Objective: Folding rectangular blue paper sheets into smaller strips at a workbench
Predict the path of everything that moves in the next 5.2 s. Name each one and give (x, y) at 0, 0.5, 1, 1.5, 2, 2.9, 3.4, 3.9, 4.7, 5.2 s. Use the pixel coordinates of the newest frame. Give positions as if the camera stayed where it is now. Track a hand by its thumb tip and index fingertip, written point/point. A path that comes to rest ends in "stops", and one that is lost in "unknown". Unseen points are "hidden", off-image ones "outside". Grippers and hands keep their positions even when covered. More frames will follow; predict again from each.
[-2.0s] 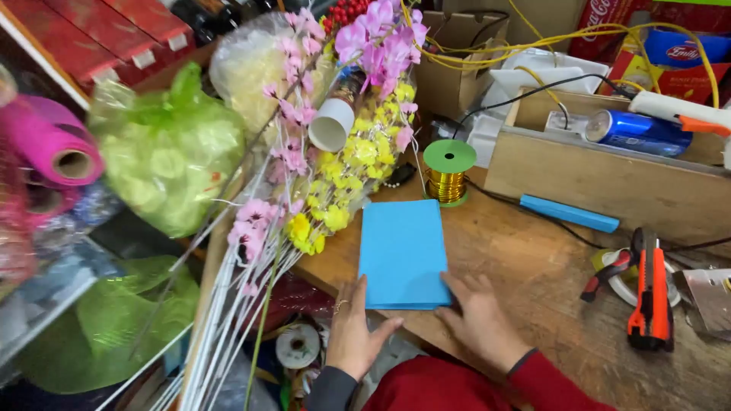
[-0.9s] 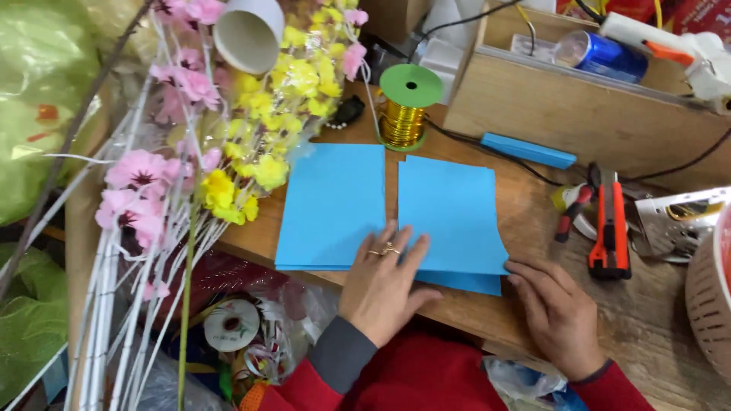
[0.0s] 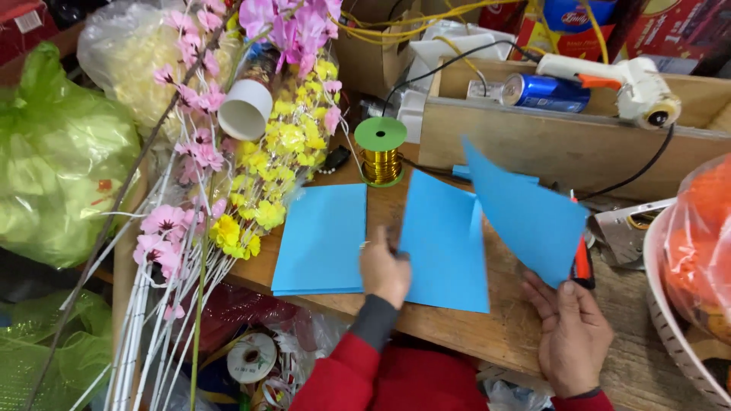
blue paper sheet: (528, 217) (421, 258) (444, 272) (454, 255) (462, 249) (464, 238) (437, 249) (430, 239) (431, 234) (437, 238)
blue paper sheet: (443, 242) (344, 244) stops
left hand: (398, 256)/(388, 228) (311, 249)/(292, 229) (433, 339)/(433, 310) (429, 305)/(428, 305) (452, 332)/(453, 292) (437, 291)/(438, 264) (434, 303)/(429, 305) (425, 307)/(424, 300) (418, 288)/(415, 289) (435, 284)/(425, 287)
right hand: (569, 285)/(557, 281) (521, 296)/(518, 284) (511, 336)/(512, 321) (480, 319)/(474, 304) (478, 298)/(475, 295) (475, 303)/(474, 285) (477, 330)/(466, 315) (453, 343)/(441, 297) (461, 291)/(456, 284) (458, 285)/(456, 281)

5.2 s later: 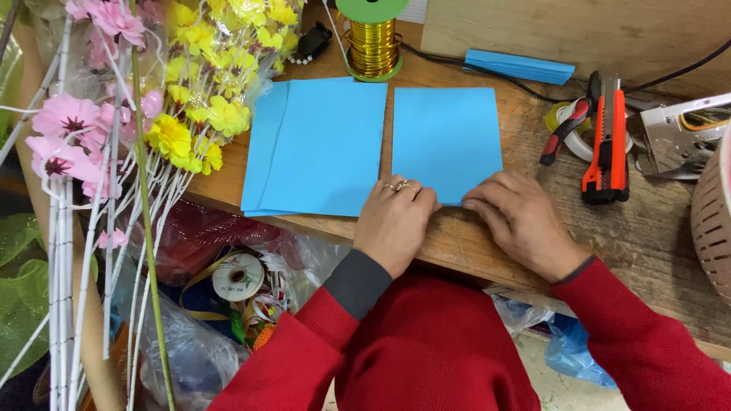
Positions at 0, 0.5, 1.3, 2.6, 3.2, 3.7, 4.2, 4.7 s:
blue paper sheet: (445, 146) (440, 151) (442, 161) (439, 158) (443, 158) stops
blue paper sheet: (327, 146) (327, 146) (327, 146) (327, 146) (327, 146) (327, 146) (318, 140) (315, 130)
left hand: (440, 202)/(427, 205) (432, 205)/(428, 208) (459, 271)/(435, 214) (453, 271)/(429, 217) (448, 270)/(429, 217) (502, 260)/(482, 207) (397, 259)/(390, 211) (419, 267)/(400, 211)
right hand: (468, 202)/(465, 198) (445, 257)/(444, 206) (452, 262)/(449, 206) (450, 261)/(444, 207) (517, 244)/(507, 201) (517, 247)/(508, 203) (520, 251)/(511, 204) (515, 246)/(526, 195)

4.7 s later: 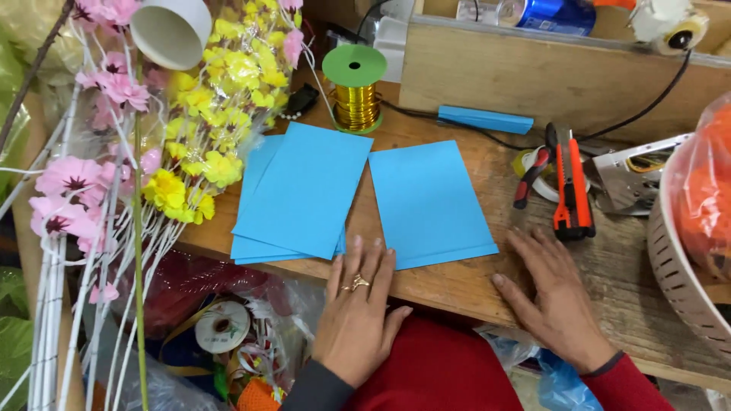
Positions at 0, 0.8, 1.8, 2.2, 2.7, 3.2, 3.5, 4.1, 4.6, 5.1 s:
blue paper sheet: (429, 203) (473, 255) outside (426, 213) (439, 194) (435, 194) stops
left hand: (411, 306)/(391, 252) (506, 318)/(488, 304) outside (402, 268)/(424, 259) (412, 248)/(428, 240) (418, 255)/(424, 246) (412, 263)/(421, 246) (425, 291)/(418, 249) (423, 293)/(417, 247) (432, 296)/(419, 251)
right hand: (499, 281)/(505, 233) (488, 289)/(491, 268) outside (497, 285)/(469, 262) (468, 247)/(458, 236) (465, 250)/(458, 243) (467, 257)/(454, 251) (455, 288)/(454, 248) (458, 293)/(468, 248) (468, 292)/(470, 256)

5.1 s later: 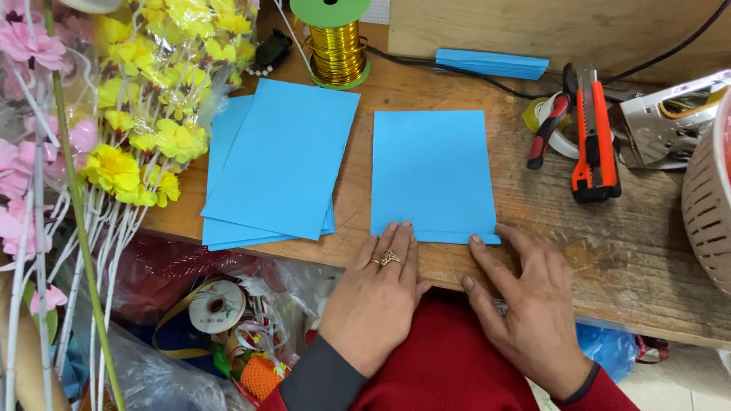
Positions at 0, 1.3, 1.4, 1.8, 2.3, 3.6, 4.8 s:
blue paper sheet: (432, 176) (433, 176) (433, 175) (436, 176) (436, 176) (429, 209) (433, 193)
left hand: (431, 285)/(415, 235) (421, 284)/(429, 238) (421, 285)/(429, 238) (481, 299)/(467, 224) (410, 281)/(407, 228) (385, 286)/(369, 271) (410, 249)/(426, 237)
right hand: (470, 280)/(473, 240) (484, 276)/(474, 236) (503, 276)/(490, 240) (508, 277)/(496, 241) (509, 278)/(497, 242) (431, 288)/(430, 254) (474, 253)/(467, 240)

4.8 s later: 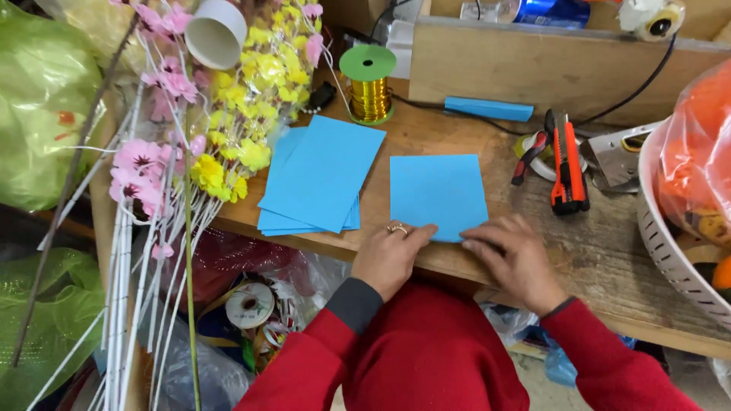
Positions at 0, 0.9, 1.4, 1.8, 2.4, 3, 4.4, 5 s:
left hand: (419, 240)/(432, 233) (430, 247)/(428, 245) (412, 247)/(416, 242) (396, 248)/(402, 245) (389, 249)/(397, 244) (381, 263)/(398, 252) (371, 272)/(395, 254) (377, 271)/(399, 253)
right hand: (467, 243)/(463, 233) (469, 243)/(465, 237) (456, 249)/(431, 249) (455, 249)/(432, 247) (421, 248)/(411, 247) (422, 262)/(404, 253) (510, 259)/(506, 233) (414, 268)/(403, 248)

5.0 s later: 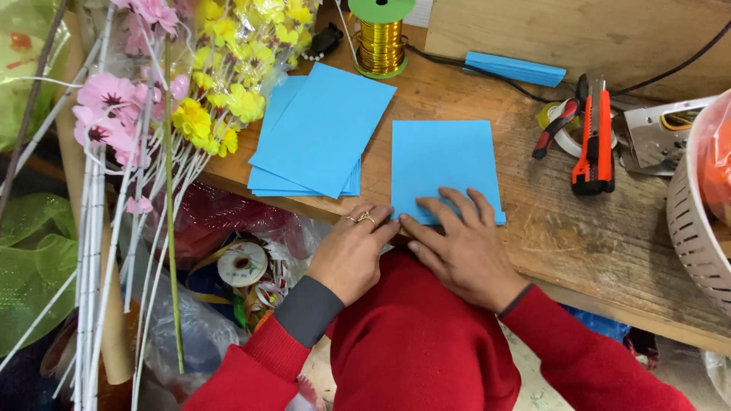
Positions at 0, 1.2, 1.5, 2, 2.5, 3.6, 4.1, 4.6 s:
left hand: (376, 242)/(401, 224) (459, 210)/(470, 208) (459, 209)/(469, 208) (462, 220)/(470, 208) (462, 222)/(460, 215) (462, 223)/(460, 218) (450, 219)/(460, 219) (461, 238)/(470, 224)
right hand: (417, 242)/(406, 220) (478, 224)/(477, 218) (477, 225)/(477, 220) (476, 224)/(475, 218) (478, 225)/(476, 218) (484, 219)/(490, 216) (524, 217)/(525, 203) (490, 242)/(479, 227)

